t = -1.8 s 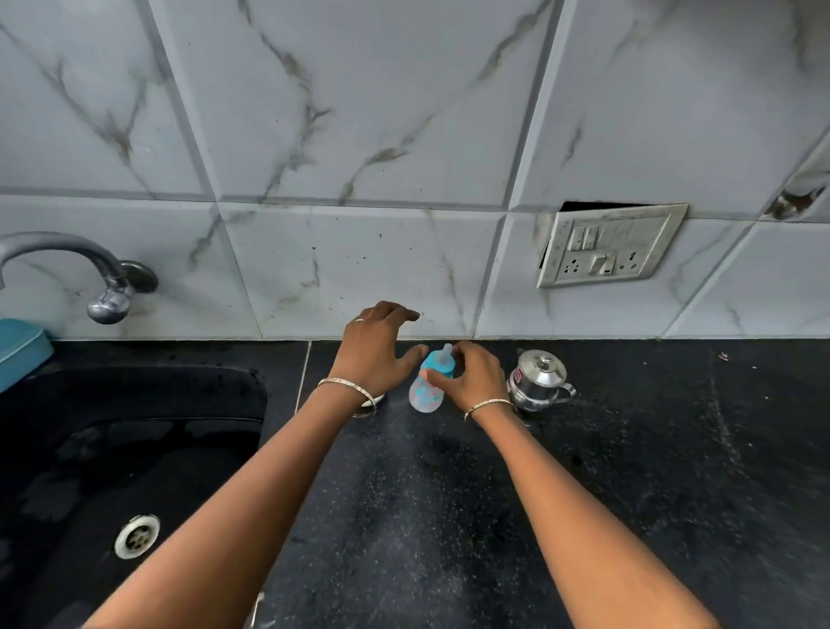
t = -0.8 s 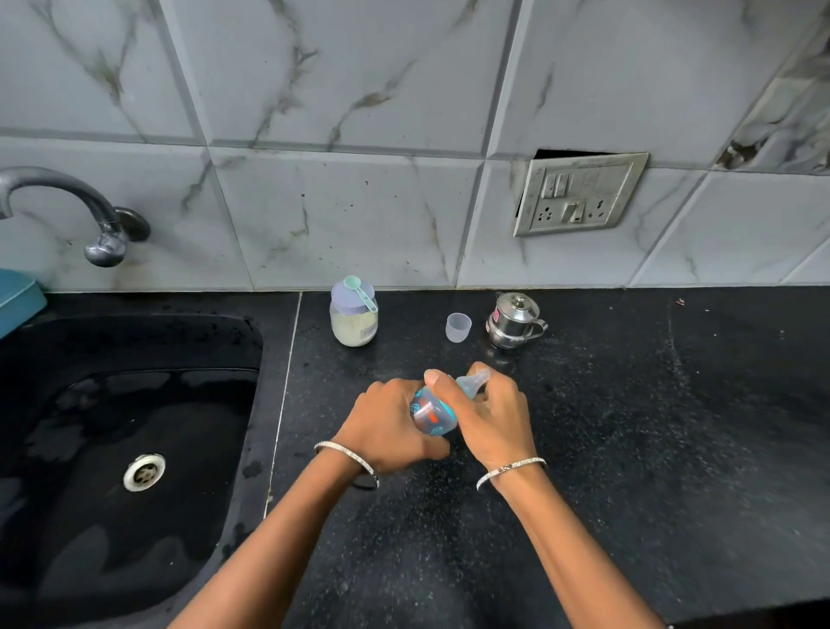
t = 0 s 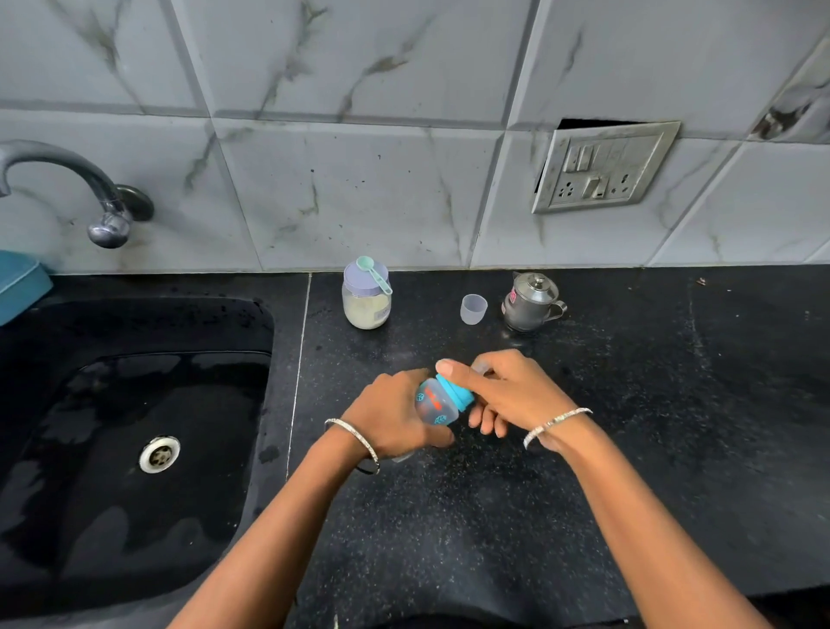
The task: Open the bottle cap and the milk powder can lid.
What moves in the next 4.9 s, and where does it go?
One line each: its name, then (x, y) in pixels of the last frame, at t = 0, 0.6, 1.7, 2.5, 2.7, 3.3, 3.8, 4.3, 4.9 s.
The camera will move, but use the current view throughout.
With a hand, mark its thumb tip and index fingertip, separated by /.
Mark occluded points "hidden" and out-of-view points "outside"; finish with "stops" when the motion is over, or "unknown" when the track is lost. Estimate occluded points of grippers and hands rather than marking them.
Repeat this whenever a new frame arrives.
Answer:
clear baby bottle: (428, 409) (426, 414) (431, 394) stops
blue bottle cap with nipple: (456, 389) (452, 391) (485, 401) (480, 405) stops
clear milk powder jar: (367, 303) (367, 303) (367, 303) (363, 287) (364, 285) (357, 301) (353, 370) (345, 460) (411, 480)
lavender jar lid: (366, 275) (366, 275) (366, 275) (364, 271) (365, 270) (380, 301) (390, 343) (397, 422) (454, 445)
mint green measuring spoon: (372, 272) (372, 272) (372, 272) (372, 272) (371, 267) (426, 267) (410, 319) (390, 345) (422, 371)
left hand: (457, 439)/(440, 398) (464, 436)/(442, 399) (442, 430)/(430, 382) (381, 311)/(345, 274) (389, 303)/(357, 273) (390, 342)/(367, 289) (400, 410)/(375, 338) (401, 487)/(393, 413) (429, 499)/(442, 441)
right hand: (443, 360)/(459, 394) (425, 359)/(455, 390) (473, 420)/(480, 388) (382, 265)/(398, 253) (375, 282)/(382, 257) (392, 280)/(405, 294) (364, 332)/(404, 361) (369, 431)/(378, 364) (465, 494)/(419, 413)

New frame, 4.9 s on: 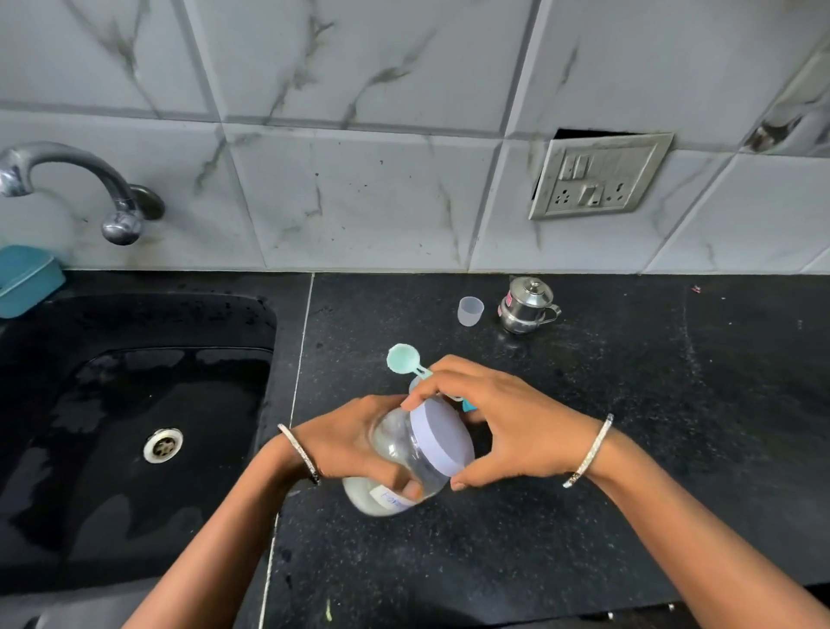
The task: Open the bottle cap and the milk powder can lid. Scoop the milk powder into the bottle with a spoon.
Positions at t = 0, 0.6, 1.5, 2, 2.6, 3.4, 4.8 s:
clear milk powder jar: (397, 462) (408, 427) (421, 411) (419, 425) (390, 414) (365, 410) (364, 409)
lavender jar lid: (442, 436) (541, 397) (532, 417) stops
mint green measuring spoon: (414, 366) (575, 374) (467, 380) (453, 393) (437, 408) (454, 373) (436, 381)
left hand: (418, 486)/(433, 433) (426, 452)/(422, 389) (441, 461)/(423, 370) (446, 477)/(426, 382) (413, 460)/(388, 379) (394, 440)/(363, 385) (388, 438)/(360, 381)
right hand: (451, 482)/(410, 405) (520, 415)/(549, 375) (499, 390)/(501, 383) (447, 438)/(452, 439) (467, 412)/(464, 407) (475, 385)/(478, 372) (468, 396)/(455, 372)

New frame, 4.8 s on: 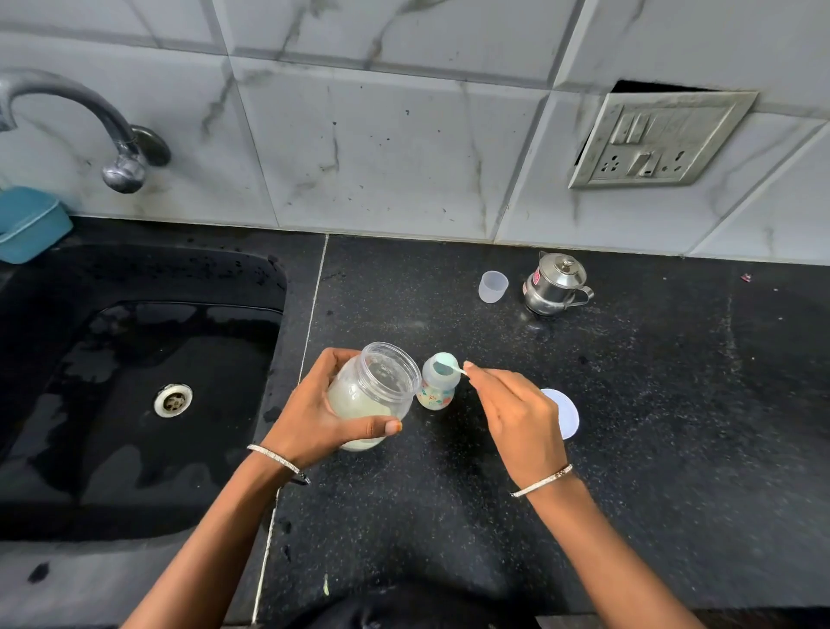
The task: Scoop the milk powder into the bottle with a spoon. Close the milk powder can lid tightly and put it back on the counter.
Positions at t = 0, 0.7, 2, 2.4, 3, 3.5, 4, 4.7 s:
clear milk powder jar: (371, 394) (388, 393) (405, 413) (405, 410) (394, 398) (390, 396) (392, 400) (389, 414)
lavender jar lid: (559, 414) (559, 414) (450, 366) (449, 385) (429, 386) (427, 384) (431, 392) (432, 395)
mint green measuring spoon: (451, 366) (615, 398) (503, 327) (479, 335) (456, 344) (455, 351) (442, 327) (429, 325)
left hand: (395, 427)/(369, 360) (413, 430)/(389, 359) (429, 443)/(414, 369) (430, 444)/(416, 368) (427, 447)/(418, 358) (425, 446)/(414, 348) (418, 447)/(417, 359) (414, 442)/(414, 380)
right hand: (485, 383)/(473, 358) (611, 415)/(617, 395) (439, 388)/(464, 338) (437, 419)/(450, 346) (410, 414)/(432, 360) (408, 399)/(428, 367) (427, 437)/(419, 346) (451, 429)/(412, 351)

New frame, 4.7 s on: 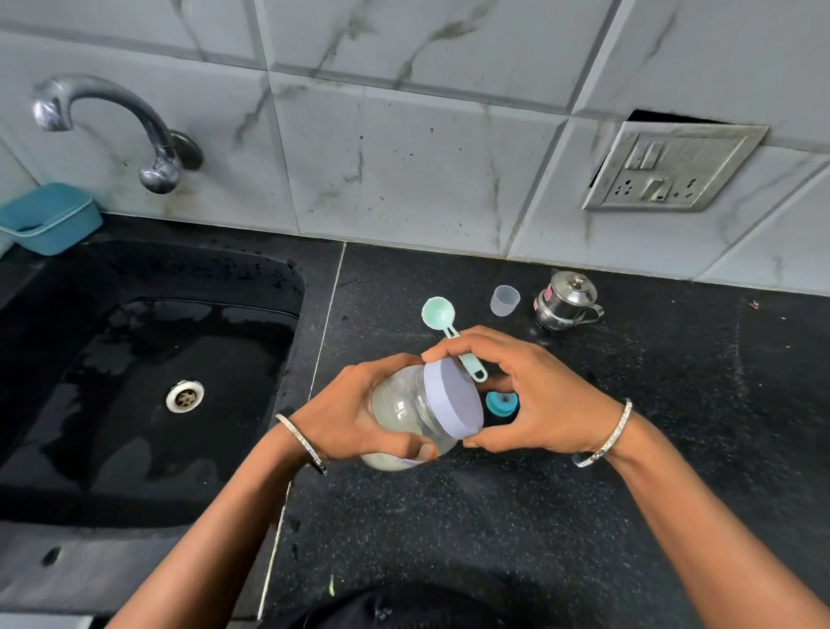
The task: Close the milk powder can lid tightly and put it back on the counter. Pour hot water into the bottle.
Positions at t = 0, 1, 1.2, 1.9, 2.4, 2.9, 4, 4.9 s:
clear baby bottle: hidden hidden hidden hidden (448, 392) (448, 392) (448, 392) (433, 350)
clear milk powder jar: (407, 415) (416, 400) (420, 386) (415, 395) (416, 335) (428, 271) (419, 269) (419, 269)
lavender jar lid: (454, 397) (457, 373) (453, 355) (454, 367) (438, 306) (430, 248) (422, 244) (422, 244)
mint green measuring spoon: (450, 331) (460, 313) (469, 313) (444, 302) (462, 262) (456, 229) (427, 241) (427, 241)
left hand: (431, 443)/(432, 384) (453, 436)/(447, 359) (455, 426)/(437, 342) (449, 430)/(446, 360) (450, 356)/(426, 297) (454, 275)/(414, 244) (408, 339)/(412, 314) (461, 355)/(438, 337)
right hand: (467, 433)/(433, 355) (442, 359)/(448, 348) (448, 337)/(449, 347) (431, 358)/(442, 343) (445, 283)/(441, 265) (462, 248)/(468, 246) (491, 264)/(489, 275) (599, 298)/(588, 316)

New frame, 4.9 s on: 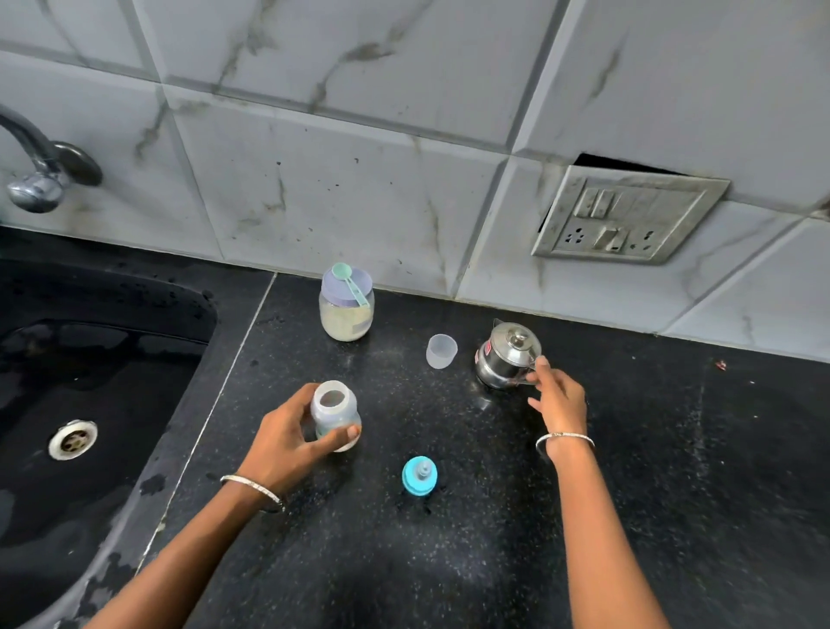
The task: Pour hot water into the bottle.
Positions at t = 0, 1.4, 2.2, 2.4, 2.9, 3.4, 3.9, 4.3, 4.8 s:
clear baby bottle: (336, 415) (314, 480) (270, 500) (267, 502) (273, 498) (280, 504) (288, 506) stops
small steel kettle: (507, 355) (436, 452) (365, 480) (368, 475) (381, 469) (384, 479) (384, 487) stops
left hand: (358, 430)/(343, 400) (335, 519)/(324, 451) (282, 554)/(282, 467) (277, 555)/(278, 471) (284, 549)/(284, 469) (292, 556)/(293, 469) (300, 558)/(301, 474) (301, 563)/(303, 476) (301, 564)/(301, 481)
right hand: (540, 358)/(527, 379) (472, 414)/(476, 467) (355, 452)/(356, 473) (356, 438)/(355, 453) (373, 436)/(367, 443) (390, 438)/(367, 460) (387, 448)/(360, 473) (392, 447)/(357, 482) (387, 450)/(358, 483)

